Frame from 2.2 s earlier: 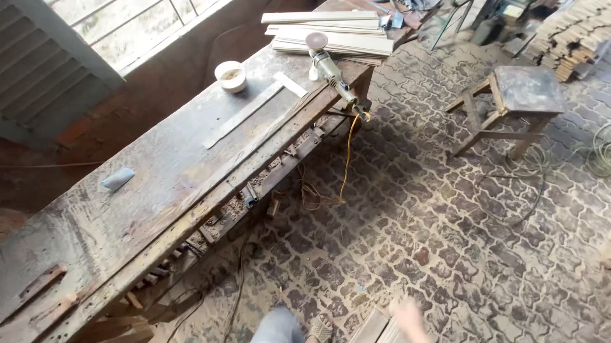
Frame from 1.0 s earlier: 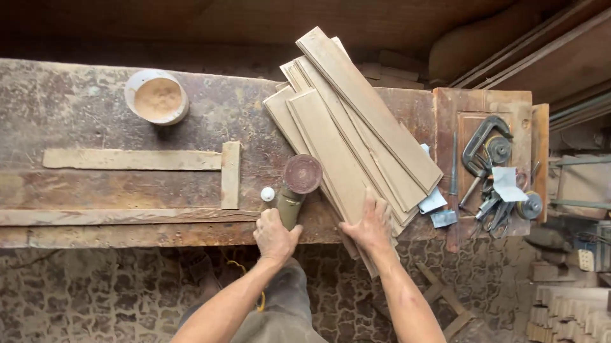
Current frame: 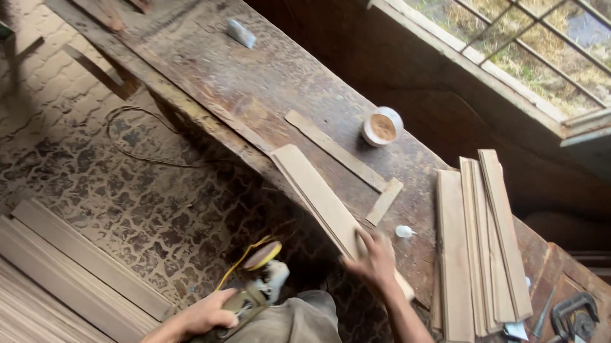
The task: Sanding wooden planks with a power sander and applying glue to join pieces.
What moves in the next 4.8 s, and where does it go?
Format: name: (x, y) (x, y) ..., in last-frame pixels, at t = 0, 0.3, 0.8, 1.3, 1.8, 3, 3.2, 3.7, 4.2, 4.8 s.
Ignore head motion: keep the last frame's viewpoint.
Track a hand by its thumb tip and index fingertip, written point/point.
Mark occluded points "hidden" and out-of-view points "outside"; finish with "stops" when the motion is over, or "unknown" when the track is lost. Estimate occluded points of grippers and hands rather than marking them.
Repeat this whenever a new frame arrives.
olive power sander with yellow disc: (246, 301) (227, 285) (198, 263) (239, 208) (227, 147) (227, 127) (243, 139) (318, 192) (355, 215) (255, 143)
pale wooden plank: (332, 212) (293, 145) (288, 139) (304, 160) stops
right hand: (345, 259)/(359, 228) (306, 183)/(317, 155) (316, 173)/(316, 152) (281, 216)/(280, 194) (219, 139)/(224, 143) (222, 124)/(229, 123) (234, 135)/(241, 133) (316, 188)/(317, 184) (353, 212)/(347, 209) (249, 139)/(250, 140)

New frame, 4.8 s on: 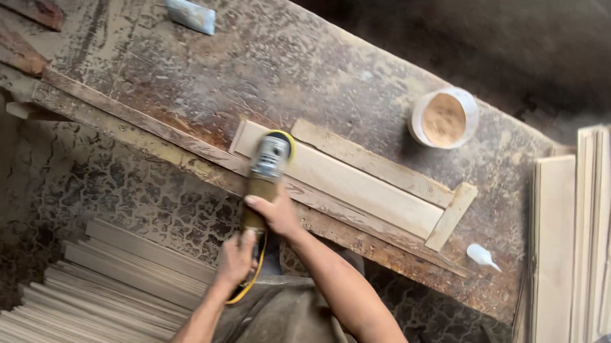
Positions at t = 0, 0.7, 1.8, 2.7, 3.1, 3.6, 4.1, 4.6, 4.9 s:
olive power sander with yellow disc: (262, 189) (340, 224) (220, 187) (387, 257) (371, 253) (355, 253) (215, 198) (284, 229) (223, 205)
left hand: (249, 232)/(256, 241) (318, 261)/(314, 263) (216, 232)/(227, 244) (358, 290)/(347, 280) (344, 287)/(335, 282) (335, 285)/(321, 277) (210, 241)/(222, 248) (266, 268)/(265, 268) (218, 251)/(227, 257)
right hand: (250, 199)/(254, 186) (339, 235)/(342, 216) (207, 201)/(215, 183) (391, 271)/(384, 256) (374, 267)/(372, 250) (351, 260)/(342, 246) (205, 209)/(215, 192) (269, 238)/(270, 231) (210, 217)/(221, 197)

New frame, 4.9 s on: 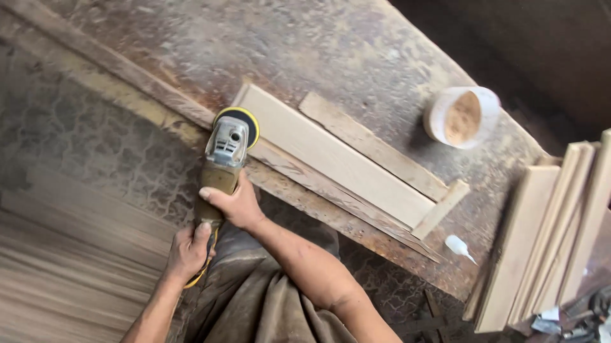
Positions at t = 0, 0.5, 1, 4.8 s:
olive power sander with yellow disc: (219, 178) (376, 255) (259, 173) (254, 266)
left hand: (209, 226)/(215, 232) (342, 275)/(324, 267) (249, 219)/(247, 232) (254, 279)/(255, 269)
right hand: (208, 193)/(219, 170) (366, 260)/(358, 245) (252, 194)/(251, 180) (476, 284)/(522, 278)

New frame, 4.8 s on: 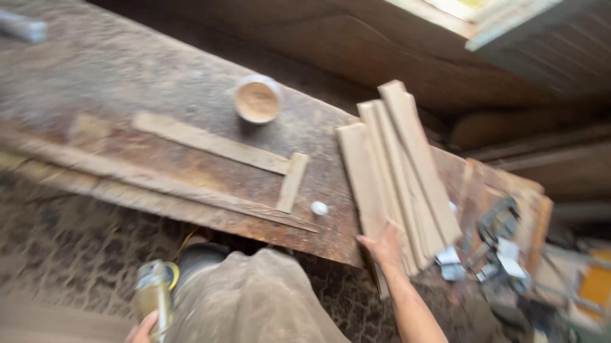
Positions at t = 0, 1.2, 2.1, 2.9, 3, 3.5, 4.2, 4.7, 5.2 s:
olive power sander with yellow disc: (153, 300) outside (38, 112) (16, 123) stops
pale wooden plank with reddish marks: (368, 200) (172, 158) (166, 151) (176, 163) stops
small white glue bottle: (319, 208) (319, 208) (319, 208) (300, 195) (278, 192) (106, 176) (61, 172) (51, 160) (64, 153)
left hand: (157, 316)/(160, 306) (5, 182)/outside (41, 143)/(21, 138) (189, 177)/(184, 168) (212, 192)/(206, 180) (120, 177)/(115, 176) (75, 172)/(69, 170) (65, 160)/(58, 159) (74, 152)/(70, 154)
right hand: (359, 238)/(392, 219) (209, 195)/(207, 155) (216, 186)/(227, 157) (295, 195)/(303, 184) (270, 197)/(278, 186) (257, 104)/(260, 100) (119, 140)/(113, 134) (93, 175)/(92, 134) (108, 183)/(103, 147)

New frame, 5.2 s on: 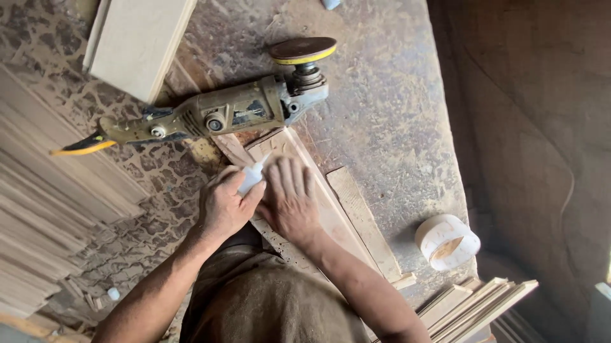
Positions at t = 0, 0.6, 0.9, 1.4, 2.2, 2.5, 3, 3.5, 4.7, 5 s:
small white glue bottle: (251, 176) (262, 186) (264, 187) (278, 177) (290, 200) (319, 259) (296, 276) (252, 226) outside outside
left hand: (261, 184)/(252, 174) (270, 190)/(258, 190) (267, 192)/(257, 199) (277, 181)/(268, 177) (283, 204)/(271, 207) (313, 257)/(309, 244) (299, 273)/(294, 264) (262, 230)/(259, 221) outside/(351, 331) outside/(357, 336)
right hand: (257, 207)/(278, 164) (287, 245)/(307, 208) (292, 244)/(308, 210) (363, 268)/(380, 255) (393, 293)/(397, 293) (426, 286)/(431, 284) (439, 248)/(438, 242) (387, 227)/(391, 223) outside outside

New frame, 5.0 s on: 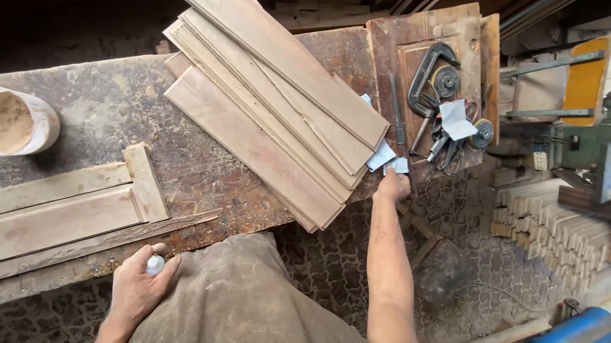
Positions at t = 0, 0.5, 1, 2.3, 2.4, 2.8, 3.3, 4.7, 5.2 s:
small white glue bottle: (155, 265) (97, 268) outside outside outside outside outside outside outside
small blue sandpaper piece: (396, 167) (135, 243) outside outside outside outside outside outside outside
left hand: (178, 260)/(164, 250) (120, 269)/(121, 251) outside outside outside outside outside outside outside
right hand: (390, 166)/(390, 173) (167, 229)/(163, 222) outside outside outside outside outside outside outside

